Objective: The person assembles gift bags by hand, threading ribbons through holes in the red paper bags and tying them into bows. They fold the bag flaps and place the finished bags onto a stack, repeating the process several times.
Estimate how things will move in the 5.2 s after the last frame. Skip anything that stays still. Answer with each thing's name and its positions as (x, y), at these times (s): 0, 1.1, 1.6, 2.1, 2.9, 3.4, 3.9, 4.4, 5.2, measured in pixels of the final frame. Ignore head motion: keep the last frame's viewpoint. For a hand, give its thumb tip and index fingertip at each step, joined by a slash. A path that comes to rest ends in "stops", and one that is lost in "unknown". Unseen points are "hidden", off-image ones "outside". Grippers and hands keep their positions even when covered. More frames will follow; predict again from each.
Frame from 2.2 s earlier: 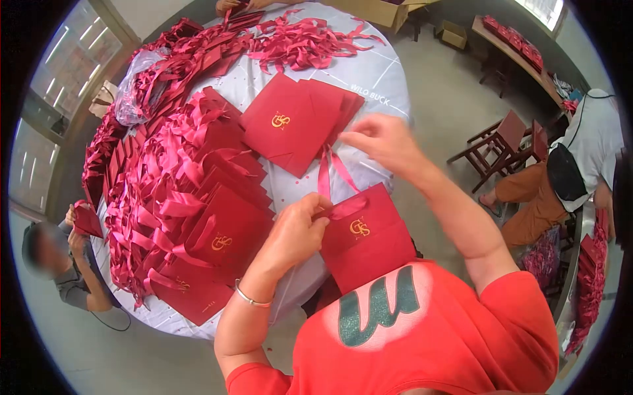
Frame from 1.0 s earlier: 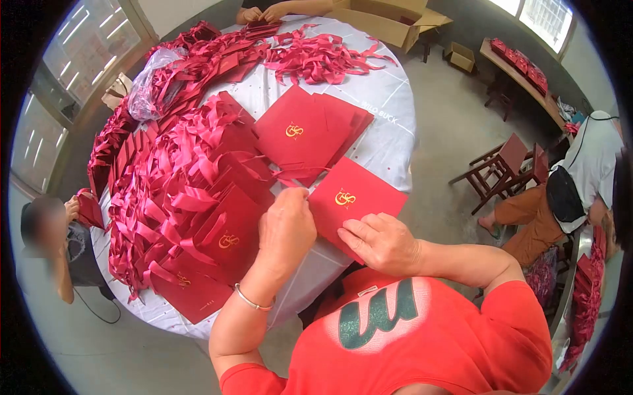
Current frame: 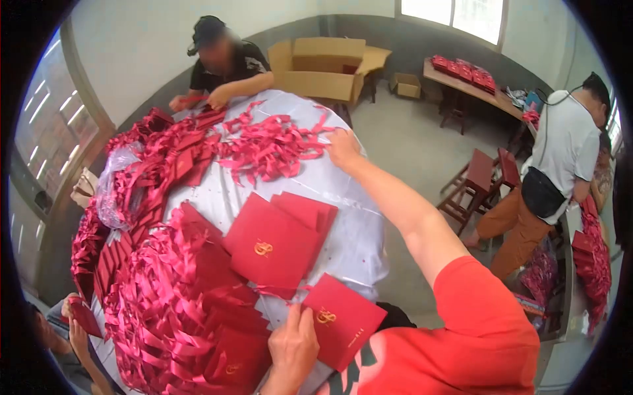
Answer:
red paper gift bag with gold logo: (339, 320) (343, 326) (353, 329) (359, 327) (355, 330) (330, 335) stops
pink satin ribbon: (322, 128) (342, 219) (383, 283) hidden hidden (355, 319) (345, 311) (324, 305) (330, 311)
left hand: (307, 323)/(308, 311) (315, 325)/(316, 313) (339, 332)/(330, 320) (345, 333)/(335, 322) (337, 324)/(328, 308) (306, 313)/(304, 304) (313, 318)/(322, 317) (311, 319)/(323, 313) (317, 315)/(324, 310)
right hand: (327, 147)/(328, 142) (345, 272)/(349, 267) (398, 279)/(388, 271) (374, 314)/(372, 310) (374, 322)/(376, 319) (358, 319)/(360, 315) (350, 311)/(345, 307) (329, 304)/(325, 300) (336, 310)/(332, 309)

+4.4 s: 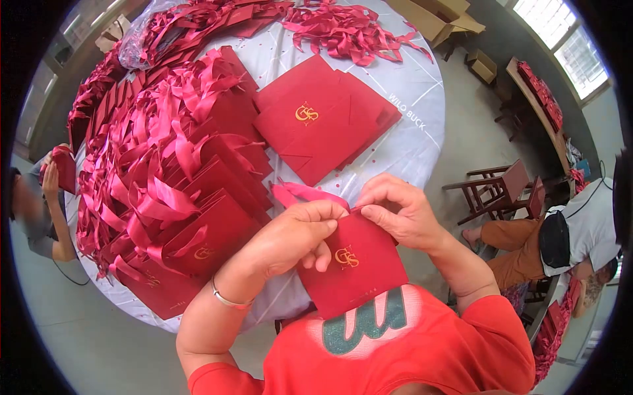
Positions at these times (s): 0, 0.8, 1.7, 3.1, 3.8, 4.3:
red paper gift bag with gold logo: (353, 263) (354, 257) (352, 262) (358, 270) stops
pink satin ribbon: (358, 210) (368, 221) hidden (377, 243) stops
left hand: (335, 222)/(350, 221) (345, 219)/(353, 218) (346, 222)/(355, 214) (359, 243)/(350, 235) (358, 241)/(358, 229) (360, 246)/(360, 232)
right hand: (364, 212)/(362, 205) (373, 223)/(374, 218) (365, 221)/(367, 218) (357, 234)/(370, 231) (311, 173)/(320, 168) (300, 193)/(305, 185)

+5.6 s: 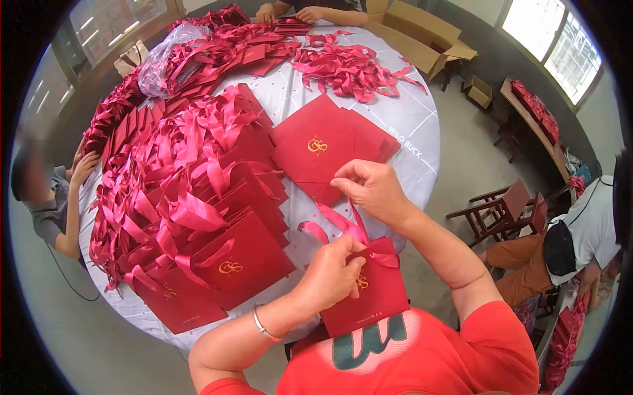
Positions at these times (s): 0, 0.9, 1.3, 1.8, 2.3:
right hand: (336, 181)/(338, 181) (311, 205)/(319, 200) (319, 212)/(314, 203) (347, 188)/(347, 183) (346, 224)/(354, 219)

